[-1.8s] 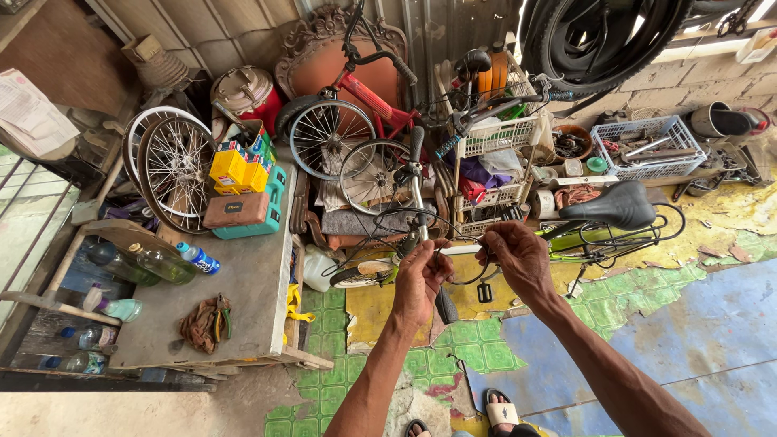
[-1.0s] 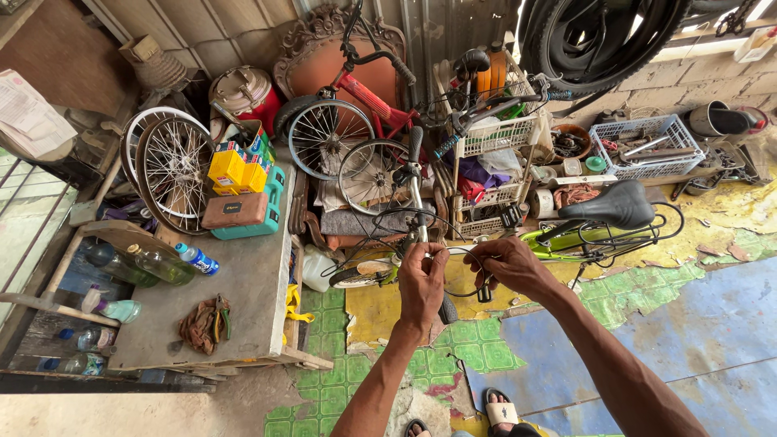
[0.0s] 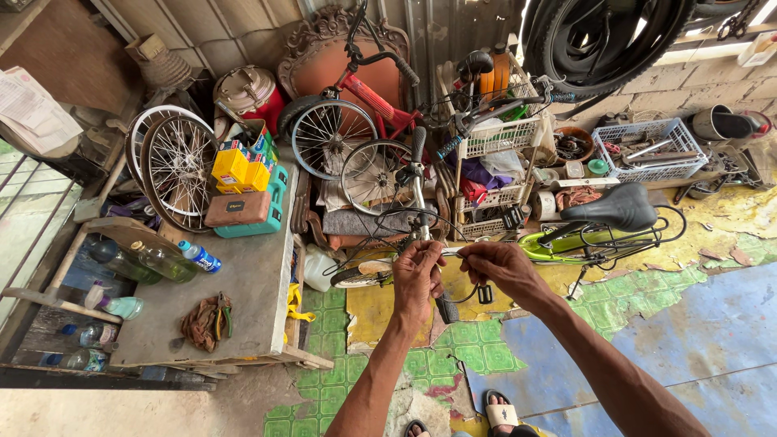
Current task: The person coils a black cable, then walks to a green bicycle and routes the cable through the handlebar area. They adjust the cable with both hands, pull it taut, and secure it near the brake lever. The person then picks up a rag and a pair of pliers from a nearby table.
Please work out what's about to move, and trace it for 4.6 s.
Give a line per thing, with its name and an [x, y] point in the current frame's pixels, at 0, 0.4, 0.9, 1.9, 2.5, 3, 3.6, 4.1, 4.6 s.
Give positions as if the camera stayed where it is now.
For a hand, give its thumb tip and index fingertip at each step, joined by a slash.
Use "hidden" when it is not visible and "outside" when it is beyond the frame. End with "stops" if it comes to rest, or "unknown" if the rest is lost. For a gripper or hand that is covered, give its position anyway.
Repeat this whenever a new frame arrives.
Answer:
left hand: [436, 247]/[439, 251] [444, 246]/[448, 249] [444, 256]/[446, 248] [450, 272]/[450, 277] [456, 267]/[449, 255] [445, 268]/[437, 237] [439, 252]/[441, 253] [443, 265]/[450, 270] [456, 265]/[455, 265]
right hand: [471, 258]/[459, 254] [461, 257]/[461, 246] [473, 258]/[466, 242] [473, 266]/[458, 259] [464, 267]/[452, 257] [466, 264]/[454, 253] [460, 269]/[455, 253] [473, 269]/[455, 261] [478, 268]/[463, 256]

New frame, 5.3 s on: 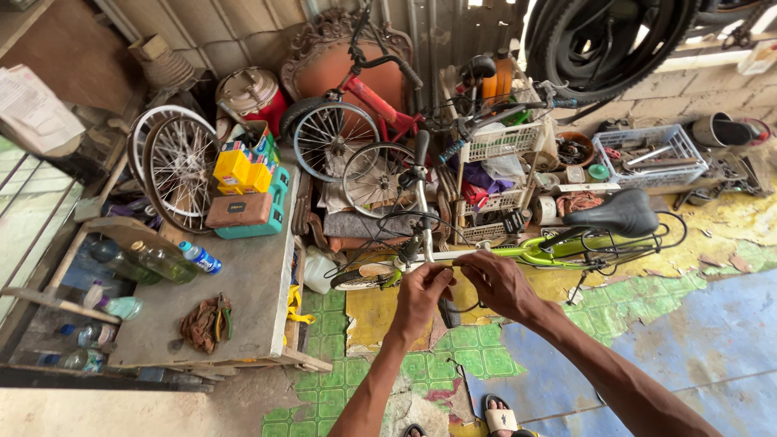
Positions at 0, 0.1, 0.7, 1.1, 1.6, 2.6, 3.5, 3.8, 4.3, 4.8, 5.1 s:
coiled black cable: [459, 290] [455, 295] [419, 293] [390, 299] [385, 291] [424, 241] [551, 110] [538, 69] hidden hidden hidden
left hand: [450, 275]/[454, 274] [446, 276]/[447, 277] [405, 267]/[413, 274] [378, 279]/[383, 284] [374, 270]/[376, 273] [412, 224]/[417, 223] [357, 260]/[355, 255] [344, 269]/[341, 267] [367, 259]/[366, 257] [360, 262]/[357, 262] [320, 312]/[314, 311]
right hand: [463, 270]/[458, 263] [459, 275]/[453, 270] [429, 278]/[431, 275] [404, 284]/[403, 275] [394, 274]/[392, 270] [432, 227]/[430, 222] [559, 111]/[559, 109] [546, 66]/[552, 58] unknown

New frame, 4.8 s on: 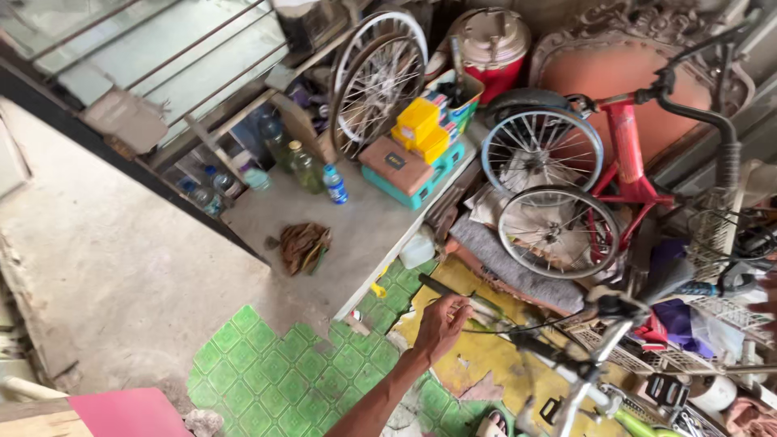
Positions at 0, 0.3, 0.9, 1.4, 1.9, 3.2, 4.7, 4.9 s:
brown rag: [302, 246] [302, 246] [302, 246] [315, 261] [329, 272] [290, 231] [303, 256] [309, 266]
green-handled pliers: [316, 255] [316, 255] [316, 255] [316, 255] [336, 262] [347, 237] stops
small blue-labelled plastic bottle: [334, 185] [334, 185] [334, 185] [334, 185] [334, 185] [334, 185] [352, 196] [317, 190]
clear bottle of yellowish liquid: [306, 169] [306, 169] [306, 169] [306, 169] [306, 169] [305, 164] [290, 146] [290, 146]
left hand: [468, 308]/[466, 302] [397, 318]/[393, 309] [329, 282]/[325, 275] [316, 286]/[301, 266] [340, 290]/[338, 277] [305, 264]/[291, 247] [316, 290]/[311, 281] [321, 302]/[315, 294]
right hand: [726, 297]/[732, 278] [584, 279]/[585, 259] [434, 221]/[437, 215] [377, 266]/[380, 261] [346, 291]/[353, 290] [321, 205]/[356, 179] [363, 225]/[387, 208] [332, 218]/[347, 203]

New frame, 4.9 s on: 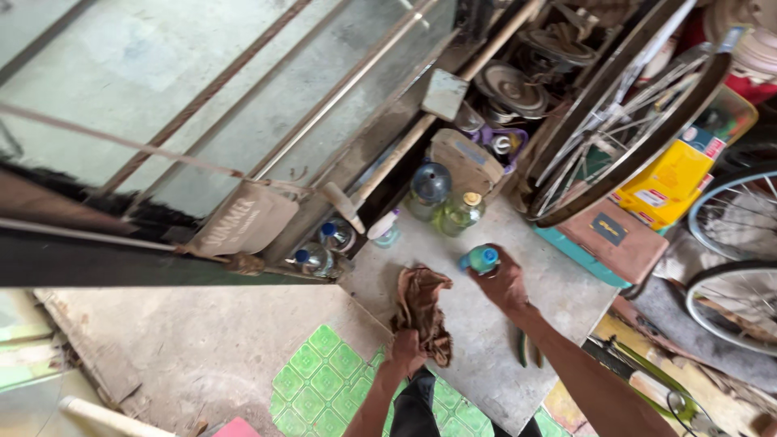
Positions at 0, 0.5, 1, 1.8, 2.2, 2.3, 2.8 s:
brown rag: [422, 312] [425, 309] [432, 319] [508, 336] [506, 337] [531, 328] hidden
small blue-labelled plastic bottle: [481, 260] [414, 236] stops
rusty spoked bicycle wheel: [631, 140] [631, 140] [631, 140] [631, 140] [621, 124] [615, 125] [623, 126]
left hand: [430, 343]/[420, 333] [424, 337]/[415, 332] [435, 311]/[438, 305] [530, 232]/[509, 191] [572, 173]/[543, 144] [567, 170]/[539, 154] [563, 179]/[544, 170]
right hand: [467, 267]/[483, 246] [409, 245]/[423, 218] [436, 292]/[426, 300] [492, 341]/[514, 332] [503, 327]/[528, 317] [521, 310]/[556, 296] [572, 262]/[585, 244]

